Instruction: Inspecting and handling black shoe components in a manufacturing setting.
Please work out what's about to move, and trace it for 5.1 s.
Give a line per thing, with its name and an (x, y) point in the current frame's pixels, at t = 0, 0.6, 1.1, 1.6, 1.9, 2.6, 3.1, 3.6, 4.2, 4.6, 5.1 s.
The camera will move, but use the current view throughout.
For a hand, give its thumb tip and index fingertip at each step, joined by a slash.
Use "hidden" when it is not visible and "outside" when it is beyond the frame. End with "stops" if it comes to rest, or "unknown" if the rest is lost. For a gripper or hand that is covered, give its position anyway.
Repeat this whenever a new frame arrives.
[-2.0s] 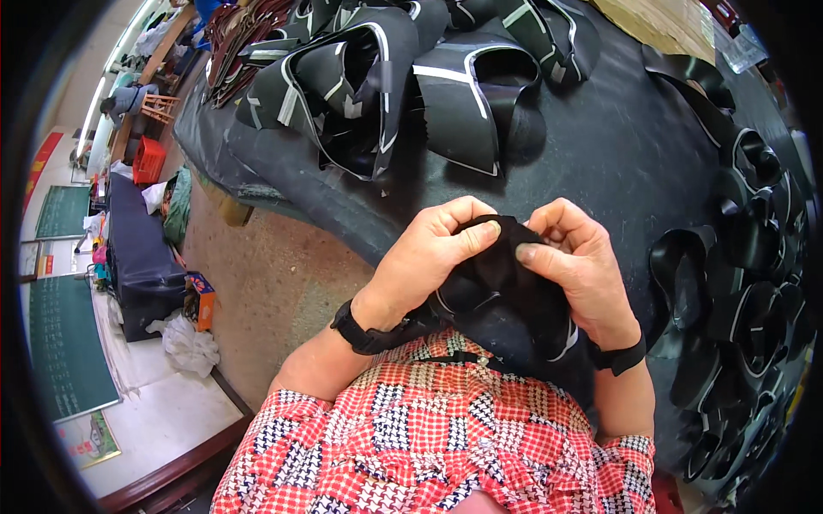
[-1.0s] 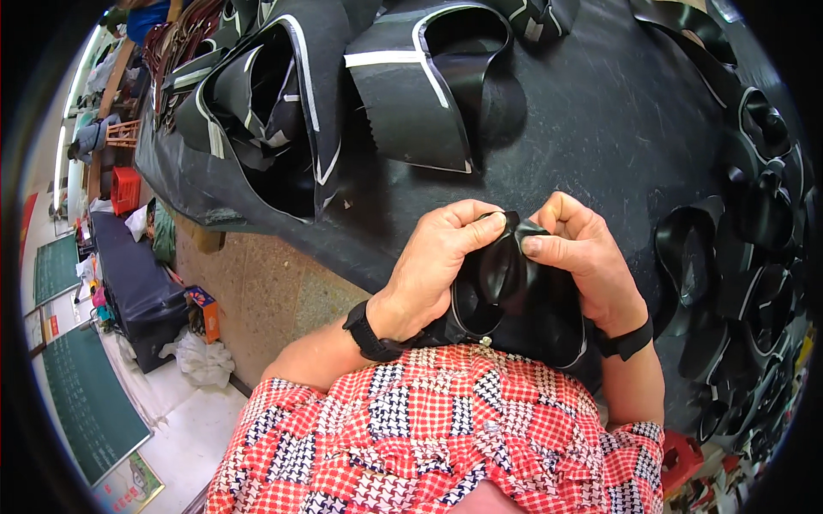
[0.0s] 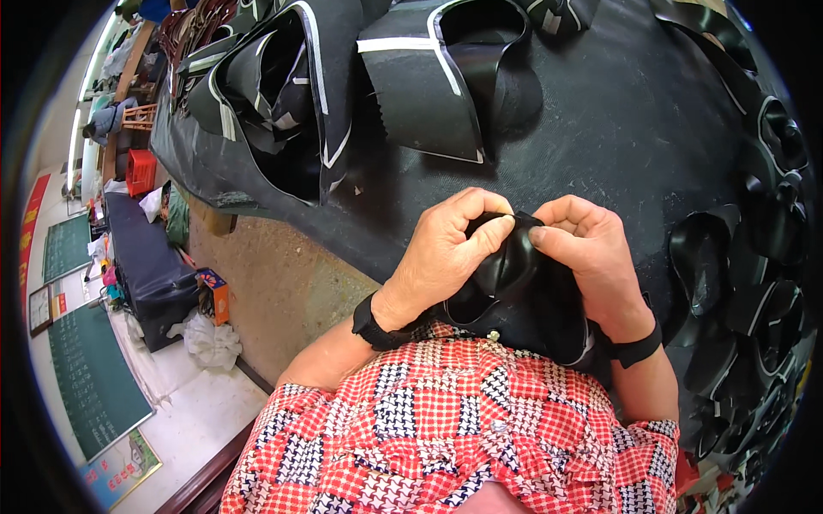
black shoe upper with white tape: (517, 289) (523, 283) (524, 272) (527, 276) (529, 275) (528, 276) (537, 280) (547, 272) (549, 273) (540, 281) (521, 280)
left hand: (509, 226)/(509, 223) (512, 226)/(511, 219) (515, 214)/(513, 208) (518, 216)/(515, 212) (520, 219)/(517, 215) (525, 229)/(522, 222) (532, 230)/(530, 220) (547, 242)/(546, 195) (548, 235)/(554, 215) (535, 228)/(537, 215) (493, 233)/(497, 234)
right hand: (535, 232)/(532, 223) (532, 229)/(531, 218) (532, 226)/(530, 214) (536, 227)/(530, 217) (535, 232)/(531, 220) (542, 237)/(537, 222) (548, 235)/(544, 221) (575, 238)/(575, 225) (572, 230)/(574, 218) (560, 232)/(563, 227) (598, 292)/(617, 272)

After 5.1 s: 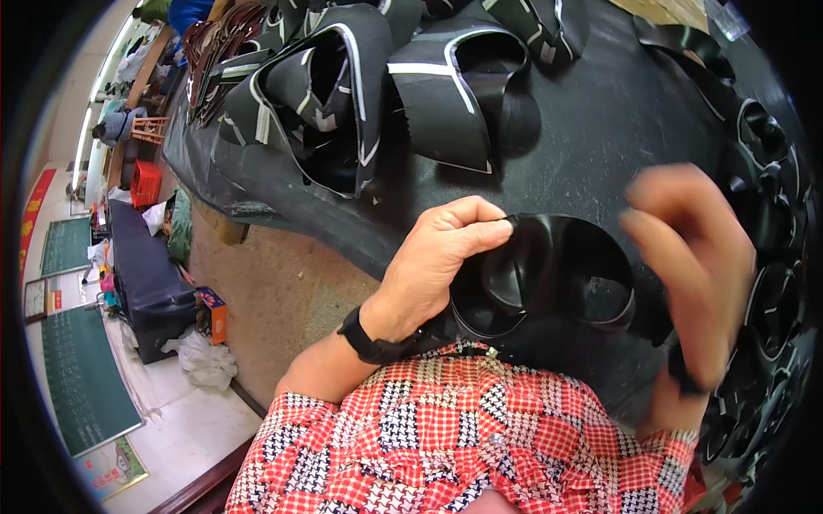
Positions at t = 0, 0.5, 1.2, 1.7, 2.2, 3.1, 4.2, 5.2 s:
black shoe upper with white tape: (540, 272) (554, 287) (520, 333) (524, 314) (530, 313) (544, 281) (551, 273) (546, 269)
left hand: (516, 230)/(519, 232) (524, 250)/(536, 247) (530, 286)/(529, 290) (526, 291)/(532, 275) (534, 279)/(539, 274) (526, 261)/(534, 252) (511, 277)/(510, 270) (511, 249)/(521, 265)
right hand: (611, 268)/(625, 252) (593, 271)/(574, 255) (541, 283)/(545, 271) (546, 273)/(558, 259) (553, 265)/(556, 250) (560, 290)/(547, 284) (567, 286)/(563, 269) (557, 279)/(554, 267)

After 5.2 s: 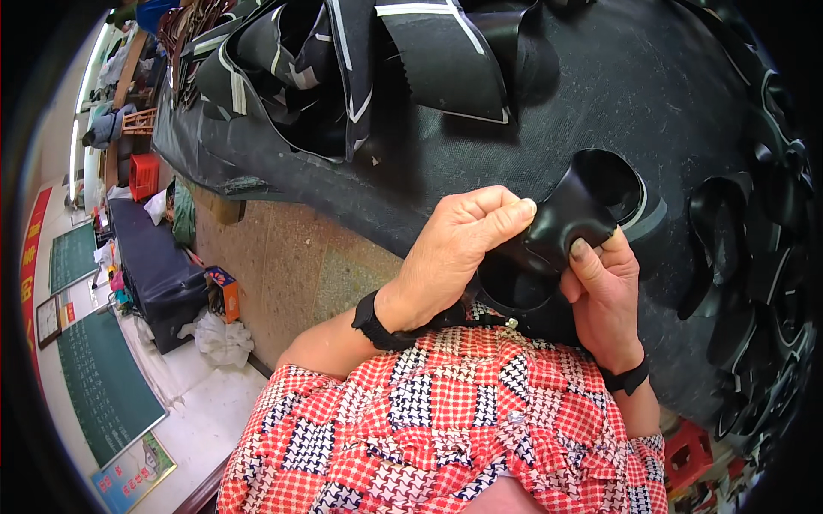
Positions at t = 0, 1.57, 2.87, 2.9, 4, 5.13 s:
black shoe upper with white tape: (563, 231) (559, 277) (549, 275) (550, 274) (754, 65) (754, 65)
black shoe upper with white tape: (447, 54) (447, 54) (447, 54) (447, 54) (447, 54) (582, 183)
left hand: (522, 211)/(534, 228) (532, 254)/(531, 240) (530, 255)/(543, 247) (530, 257)/(544, 249) (487, 167)/(500, 154) (507, 212)/(480, 121)
right hand: (575, 241)/(571, 228) (562, 260)/(557, 239) (598, 235)/(594, 216) (597, 233)/(593, 212) (526, 126)/(538, 105) (535, 316)/(547, 288)

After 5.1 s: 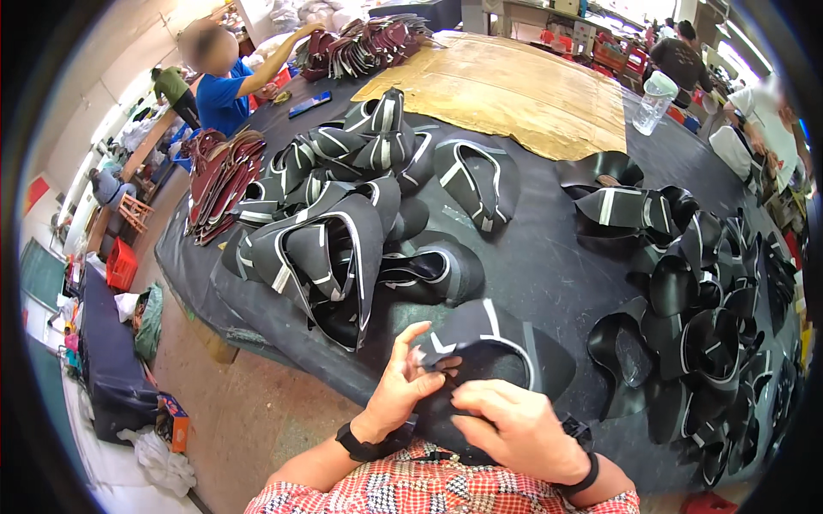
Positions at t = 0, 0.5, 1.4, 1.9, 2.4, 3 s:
left hand: (443, 375)/(428, 323) (402, 393)/(373, 339) unknown
right hand: (461, 423)/(463, 405) (661, 395)/(689, 379) (616, 385)/(592, 242) (483, 293)/(465, 199) (473, 241)/(458, 175) (456, 231)/(448, 169)

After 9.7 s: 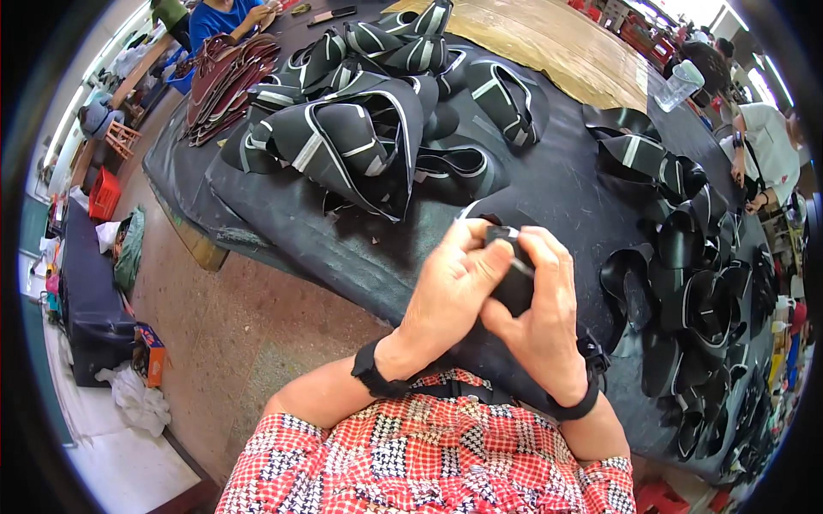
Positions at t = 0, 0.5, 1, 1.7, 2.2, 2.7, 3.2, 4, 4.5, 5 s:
black shoe upper with white tape: (509, 267) (508, 294) (493, 306) (495, 303) (496, 317) (499, 317) (493, 312) stops
left hand: (504, 247)/(502, 233) (497, 280)/(483, 231) (487, 265)/(488, 256) (486, 255)/(491, 253) (485, 274)/(487, 268) (478, 273)/(480, 263) (479, 268)/(483, 261) (486, 266)/(485, 264) stops
right hand: (487, 300)/(521, 239) (518, 263)/(516, 251) (509, 262)/(502, 261) (508, 260)/(504, 253) (507, 266)/(501, 263) (507, 268)/(498, 262) stops

